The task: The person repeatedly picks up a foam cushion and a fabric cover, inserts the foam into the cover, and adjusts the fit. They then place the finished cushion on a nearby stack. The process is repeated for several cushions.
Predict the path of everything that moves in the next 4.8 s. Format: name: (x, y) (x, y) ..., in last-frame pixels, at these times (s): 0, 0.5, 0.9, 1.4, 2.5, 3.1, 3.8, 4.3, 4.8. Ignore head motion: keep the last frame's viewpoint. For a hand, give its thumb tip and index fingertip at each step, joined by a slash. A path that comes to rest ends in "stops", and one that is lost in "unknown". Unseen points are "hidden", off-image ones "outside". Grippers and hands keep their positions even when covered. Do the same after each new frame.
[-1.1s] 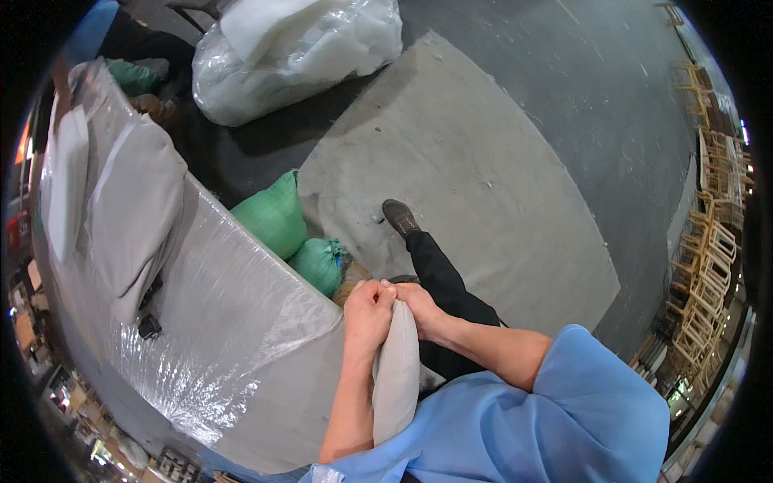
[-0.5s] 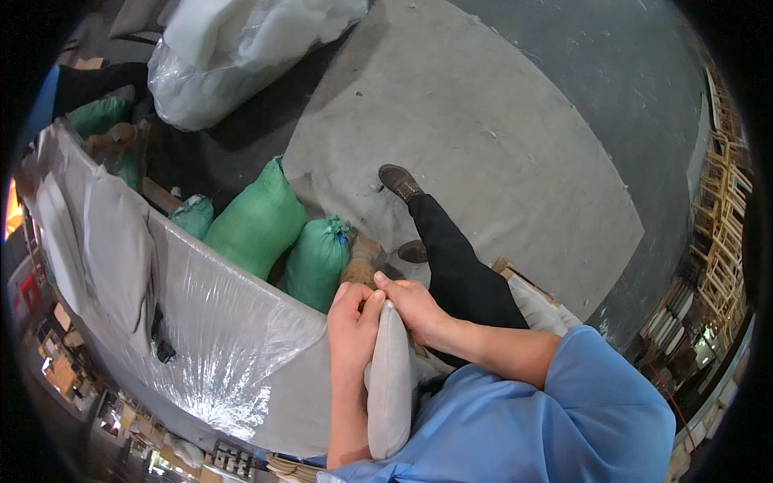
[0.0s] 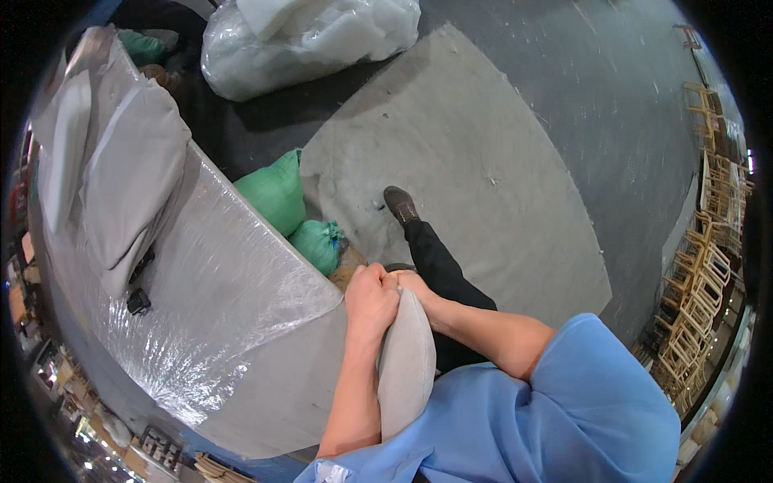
gray fabric-covered cushion: (407, 360) (373, 372) (394, 368) (372, 373) (372, 378) (370, 376) (371, 371) (389, 363) (399, 364)
left hand: (392, 274)/(383, 284) (349, 289)/(360, 283) (395, 339)/(402, 309) (394, 295)/(384, 296) (391, 288)/(387, 288) (394, 287)/(389, 291) (396, 284)/(394, 293) (386, 283)/(383, 292) (390, 265)/(400, 276)
right hand: (378, 276)/(376, 287) (376, 265)/(368, 291) (403, 262)/(395, 297) (390, 254)/(380, 288) (406, 295)/(399, 297) (403, 301)/(394, 297) (398, 277)/(390, 280) (378, 256)/(377, 265) (370, 276)/(365, 282)

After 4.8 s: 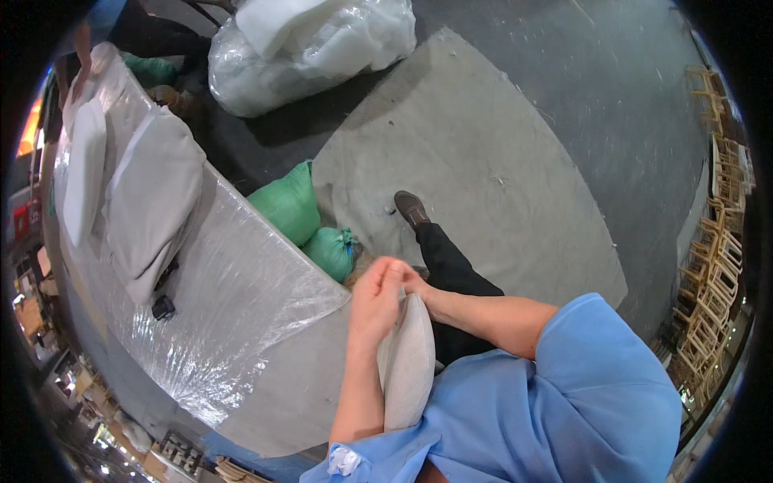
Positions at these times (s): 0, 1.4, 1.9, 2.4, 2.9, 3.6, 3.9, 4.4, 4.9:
gray fabric-covered cushion: (408, 360) (403, 371) (400, 359) (414, 364) (401, 390) (322, 453) (298, 426) (370, 393) (391, 342)
left hand: (398, 266)/(408, 276) (369, 371)/(364, 362) (352, 374)/(352, 374) (357, 374)/(363, 377) (383, 436)/(384, 434) (331, 412)/(332, 394) (276, 442)/(275, 417) (351, 387)/(372, 369) (358, 346)/(353, 343)
right hand: (382, 277)/(377, 283) (392, 321)/(367, 289) (368, 321)/(365, 300) (364, 313)/(363, 307) (376, 382)/(346, 358) (322, 456)/(285, 441) outside/(290, 471) (352, 375)/(360, 365) (390, 314)/(380, 307)

